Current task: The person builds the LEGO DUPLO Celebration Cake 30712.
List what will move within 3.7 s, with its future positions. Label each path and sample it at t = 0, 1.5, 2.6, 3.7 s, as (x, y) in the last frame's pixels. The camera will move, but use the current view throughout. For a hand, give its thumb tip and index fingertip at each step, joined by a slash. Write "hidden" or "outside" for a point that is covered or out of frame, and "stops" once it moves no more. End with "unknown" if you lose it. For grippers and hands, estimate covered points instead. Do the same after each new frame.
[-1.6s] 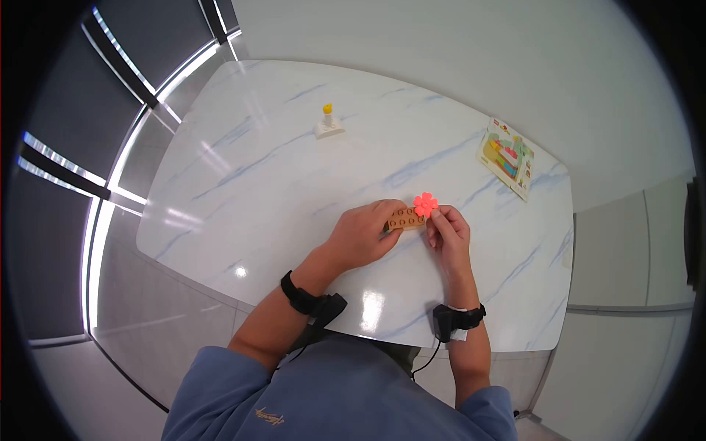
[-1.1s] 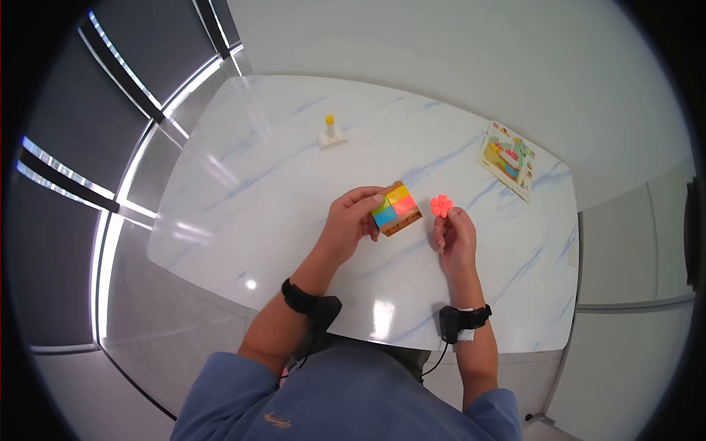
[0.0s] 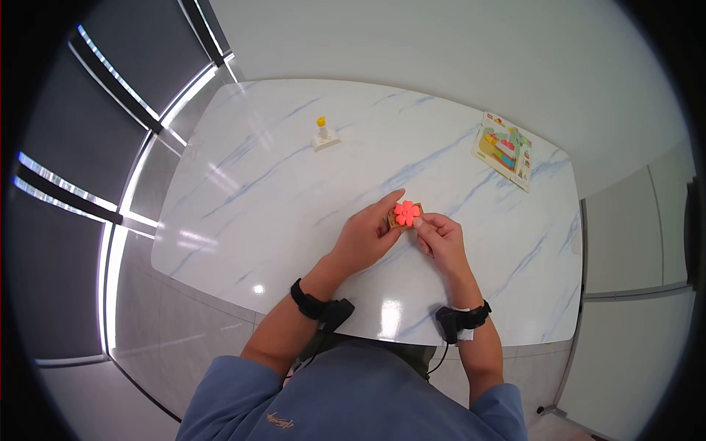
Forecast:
coral flower piece: (407, 213) (412, 215) (379, 137) (385, 135)
brown 2x4 plate: (404, 217) (411, 219) (380, 141) (384, 140)
left hand: (399, 231)/(400, 196) (405, 229)/(412, 203) (373, 156)/(371, 131) (420, 214)/(408, 234)
right hand: (417, 219)/(411, 220) (421, 217)/(418, 227) (444, 200)/(431, 219) (427, 212)/(435, 232)

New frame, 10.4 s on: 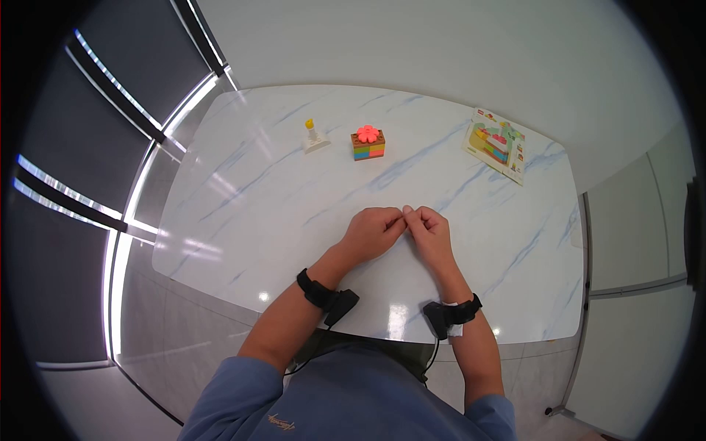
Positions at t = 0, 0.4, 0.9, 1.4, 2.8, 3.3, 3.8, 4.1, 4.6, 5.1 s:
coral flower piece: (367, 133) (367, 133) (367, 133) (367, 133) (386, 204) (386, 204) (364, 194) (361, 186) stops
brown 2x4 plate: (367, 139) (367, 139) (367, 139) (367, 139) (396, 205) (394, 212) (396, 218) (394, 217) (395, 213) (396, 212)
brown 2x4 plate: (370, 158) (370, 158) (370, 158) (370, 158) (406, 242) (410, 247) stops
yellow brick: (376, 148) (376, 148) (376, 148) (376, 148) (410, 209) stops
lime green brick: (362, 150) (362, 150) (362, 150) (362, 150) (391, 227) stops
blue brick: (362, 155) (362, 155) (362, 155) (362, 155) (399, 237) stops
coral pink brick: (376, 153) (376, 153) (376, 153) (376, 153) (419, 218) stops
left hand: (403, 222)/(399, 224) (403, 221)/(399, 224) (403, 222)/(400, 226) (403, 216)/(401, 225) (392, 209)/(397, 197) (388, 210)/(395, 205) (372, 200)/(369, 182) (375, 202)/(375, 187) (392, 215)/(397, 207) (391, 218)/(400, 210)
right hand: (406, 209)/(408, 228) (406, 208)/(408, 228) (410, 204)/(407, 227) (411, 205)/(405, 227) (401, 213)/(404, 205) stops

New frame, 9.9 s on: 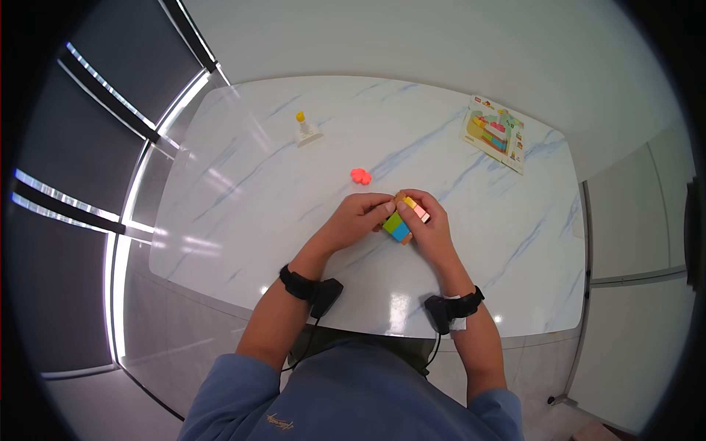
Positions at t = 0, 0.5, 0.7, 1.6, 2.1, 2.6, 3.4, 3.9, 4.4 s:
brown 2x4 plate: (394, 203) (371, 186) stops
brown 2x4 plate: (408, 238) (410, 234) (408, 235) (403, 231) (404, 233) (404, 232) (404, 232) (403, 229) (401, 226)
yellow brick: (409, 203) (412, 200) (407, 201) (399, 198) (398, 199) (398, 199) (398, 199) (398, 197) (394, 193)
left hand: (388, 204)/(396, 202) (374, 195)/(369, 180) (370, 195)/(365, 181) (388, 198)/(390, 199) (395, 207)/(396, 203) (397, 212)/(391, 205) (398, 212)/(391, 203) (397, 209)/(391, 198) (392, 205)/(394, 196)

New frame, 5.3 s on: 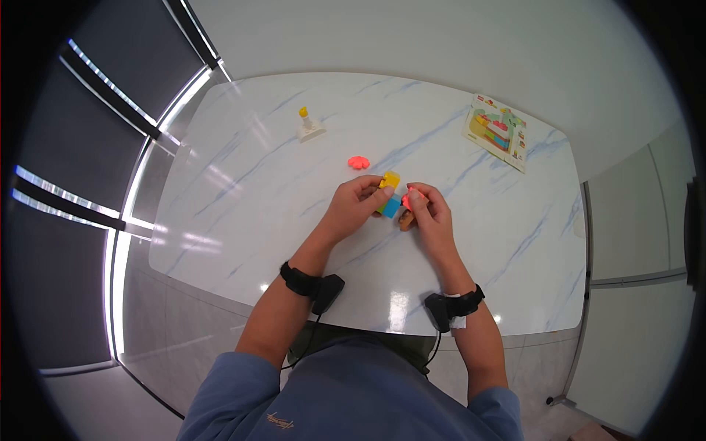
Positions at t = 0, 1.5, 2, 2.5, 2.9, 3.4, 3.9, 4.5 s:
brown 2x4 plate: (407, 219) (418, 222) (410, 219) (408, 220) (404, 219) (421, 201) (415, 198) (404, 178)
lime green brick: (381, 207) (366, 197) hidden hidden hidden (363, 202) stops
coral pink brick: (409, 200) (412, 201) (402, 201) (403, 199) (400, 197) (358, 164) (370, 183) (374, 188)
left hand: (390, 188)/(391, 186) (385, 202)/(381, 181) (395, 213)/(397, 187) (400, 214)/(399, 186) (395, 209)/(397, 185) (359, 174)/(354, 158) (369, 189)/(369, 171) (364, 177)/(354, 192)
right hand: (409, 194)/(408, 188) (415, 191)/(421, 179) (412, 195)/(408, 188) (411, 196)/(410, 191) (413, 196)/(408, 191) (431, 185)/(421, 183) (414, 192)/(417, 186) (416, 194)/(422, 196)

